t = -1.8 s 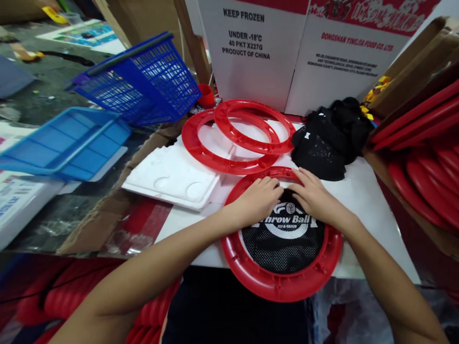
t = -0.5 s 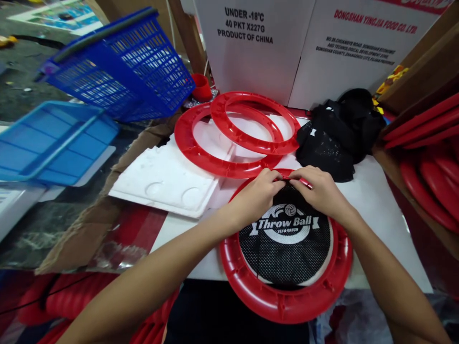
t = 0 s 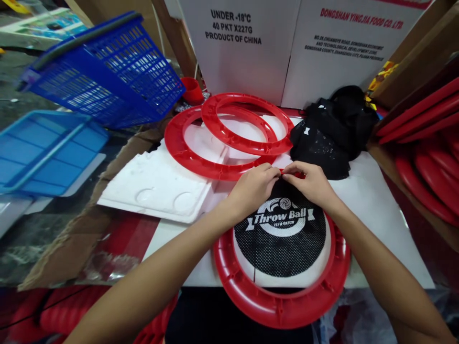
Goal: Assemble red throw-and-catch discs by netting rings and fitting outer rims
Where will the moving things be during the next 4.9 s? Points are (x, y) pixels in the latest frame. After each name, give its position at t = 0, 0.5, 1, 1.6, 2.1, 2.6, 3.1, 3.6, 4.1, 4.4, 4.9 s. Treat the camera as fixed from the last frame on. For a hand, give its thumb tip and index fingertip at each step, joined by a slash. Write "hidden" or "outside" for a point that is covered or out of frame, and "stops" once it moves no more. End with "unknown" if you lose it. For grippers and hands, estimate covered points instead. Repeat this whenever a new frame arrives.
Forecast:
red plastic ring: (282, 247) (282, 248) (281, 246) (283, 245) (282, 227) (300, 234) (300, 231) (298, 228) (296, 224) (295, 228) (290, 286)
black Throw Ball mesh net: (280, 226) (280, 227) (280, 226) (283, 226) (283, 213) (297, 220) (299, 223) (298, 225) (297, 220) (295, 224) (287, 274)
left hand: (277, 177)/(279, 178) (275, 179)/(281, 181) (274, 179)/(279, 181) (286, 273)/(287, 265) (286, 251)/(288, 254) (311, 246)/(310, 246) (306, 262)/(309, 258) (303, 289)/(314, 290) (308, 291)/(310, 291) (287, 263)/(292, 258) (278, 235)/(283, 227)
right hand: (284, 175)/(282, 174) (284, 175)/(285, 173) (285, 174)/(284, 173) (300, 256)/(294, 250) (292, 239)/(290, 242) (316, 248)/(310, 245) (319, 255)/(310, 256) (324, 286)/(320, 291) (326, 285)/(319, 289) (314, 316)/(304, 307) (297, 227)/(290, 222)

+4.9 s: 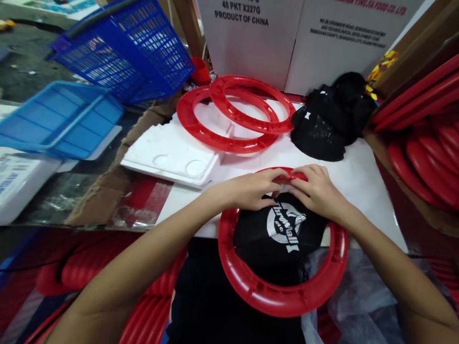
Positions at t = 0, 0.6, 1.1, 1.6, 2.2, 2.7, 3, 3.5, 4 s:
red plastic ring: (283, 241) (281, 237) (281, 238) (281, 240) (280, 229) (288, 224) (280, 229) (274, 237) (275, 237)
black Throw Ball mesh net: (281, 232) (279, 223) (280, 221) (280, 221) (280, 214) (287, 218) (280, 223) (276, 231) (278, 227)
left hand: (275, 203)/(279, 197) (278, 180)/(277, 179) (276, 173)/(277, 177) (275, 172)/(275, 176) (263, 173)/(264, 167) (283, 268)/(277, 261) (291, 184)/(293, 175) (284, 184)/(284, 180) (288, 176)/(285, 177)
right hand: (291, 195)/(286, 191) (282, 181)/(280, 182) (281, 172)/(283, 177) (282, 171)/(284, 176) (298, 157)/(297, 164) (304, 177)/(296, 171) (302, 179)/(297, 179) (291, 185)/(292, 185) (299, 175)/(298, 181)

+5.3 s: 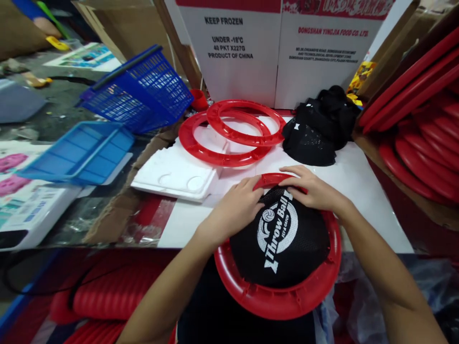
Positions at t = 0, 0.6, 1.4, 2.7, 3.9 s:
red plastic ring: (278, 246) (281, 255) (280, 255) (278, 261) (279, 261)
black Throw Ball mesh net: (278, 236) (280, 244) (280, 242) (277, 248) (278, 248)
left hand: (264, 201)/(269, 192) (245, 200)/(248, 202) (249, 205)/(246, 205) (263, 197)/(266, 199) (261, 191)/(266, 194)
right hand: (289, 190)/(278, 187) (282, 190)/(282, 191) (285, 184)/(282, 191) (281, 189)/(285, 195) (284, 191)/(286, 195)

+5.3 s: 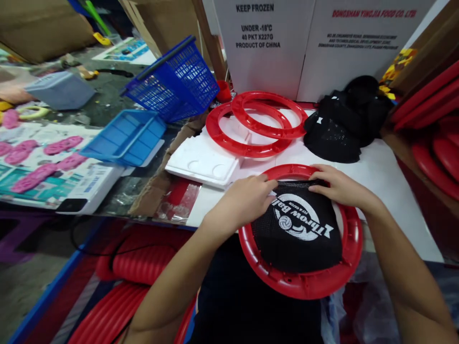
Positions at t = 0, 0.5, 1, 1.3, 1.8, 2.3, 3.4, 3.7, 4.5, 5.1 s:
red plastic ring: (300, 231) (297, 234) (298, 233) (294, 233) (289, 232) (286, 230) (295, 238) (295, 238) (293, 240) (294, 246)
black Throw Ball mesh net: (296, 225) (294, 224) (294, 222) (290, 223) (285, 222) (282, 220) (290, 228) (290, 228) (288, 228) (289, 233)
left hand: (274, 198)/(272, 194) (277, 179)/(277, 182) (278, 176)/(279, 177) (276, 173)/(276, 176) (272, 173)/(270, 177) (270, 171)/(272, 175) (290, 179)/(292, 180) (286, 174)/(288, 173) (292, 178)/(293, 180) (295, 182)/(297, 181)
right hand: (310, 188)/(307, 185) (311, 175)/(311, 178) (310, 174)/(311, 180) (309, 176)/(311, 181) (309, 177)/(308, 181) (309, 178)/(307, 182) (303, 180)/(300, 181) (304, 178)/(299, 181) (304, 176)/(303, 180) (306, 183)/(307, 188)

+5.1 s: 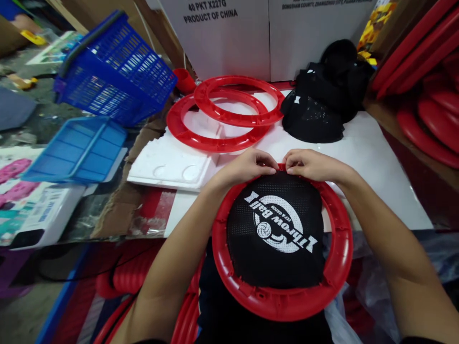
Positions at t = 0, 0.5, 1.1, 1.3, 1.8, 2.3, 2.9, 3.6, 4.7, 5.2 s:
red plastic ring: (282, 241) (281, 238) (295, 243) (295, 227) (277, 218) (286, 218) (285, 220) (281, 230) (283, 230) (284, 234)
black Throw Ball mesh net: (275, 228) (276, 226) (292, 234) (292, 222) (277, 214) (286, 212) (285, 213) (281, 225) (281, 225) (282, 228)
left hand: (276, 173)/(278, 172) (277, 175)/(285, 173) (264, 186)/(257, 189) (284, 186)/(288, 179) (263, 182)/(253, 177) (260, 166)/(258, 166) (254, 164)/(264, 160) (267, 177)/(264, 177) (274, 186)/(278, 175) (279, 174)/(282, 179)
right hand: (289, 172)/(290, 177) (288, 168)/(288, 173) (308, 187)/(300, 172) (299, 167)/(288, 163) (297, 177)/(293, 174) (307, 160)/(313, 164) (307, 161)/(312, 164) (292, 176)/(292, 176) (286, 183)/(276, 180) (286, 179)/(287, 177)

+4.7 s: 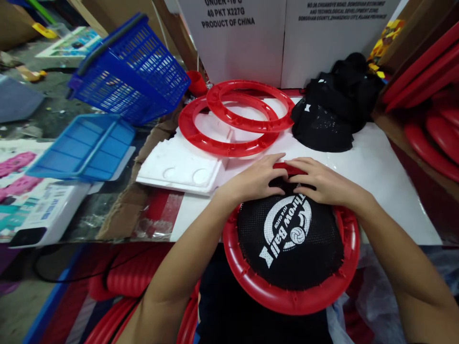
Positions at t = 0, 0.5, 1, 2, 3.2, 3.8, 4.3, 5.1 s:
red plastic ring: (291, 238) (293, 242) (290, 242) (291, 244) (292, 231) (291, 226) (290, 227) (293, 238)
black Throw Ball mesh net: (290, 232) (292, 236) (289, 233) (289, 236) (293, 228) (291, 219) (291, 220) (292, 233)
left hand: (283, 192)/(287, 181) (289, 181)/(291, 185) (282, 169)/(284, 175) (291, 178)/(290, 176) (284, 180)/(278, 178) (278, 164)/(280, 166) (283, 165)/(287, 167) (291, 178)/(292, 180)
right hand: (296, 189)/(285, 186) (296, 186)/(298, 184) (294, 171)/(295, 175) (295, 174)/(296, 178) (314, 190)/(310, 183) (312, 165)/(313, 171) (312, 167)/(307, 173) (298, 178)/(293, 181)

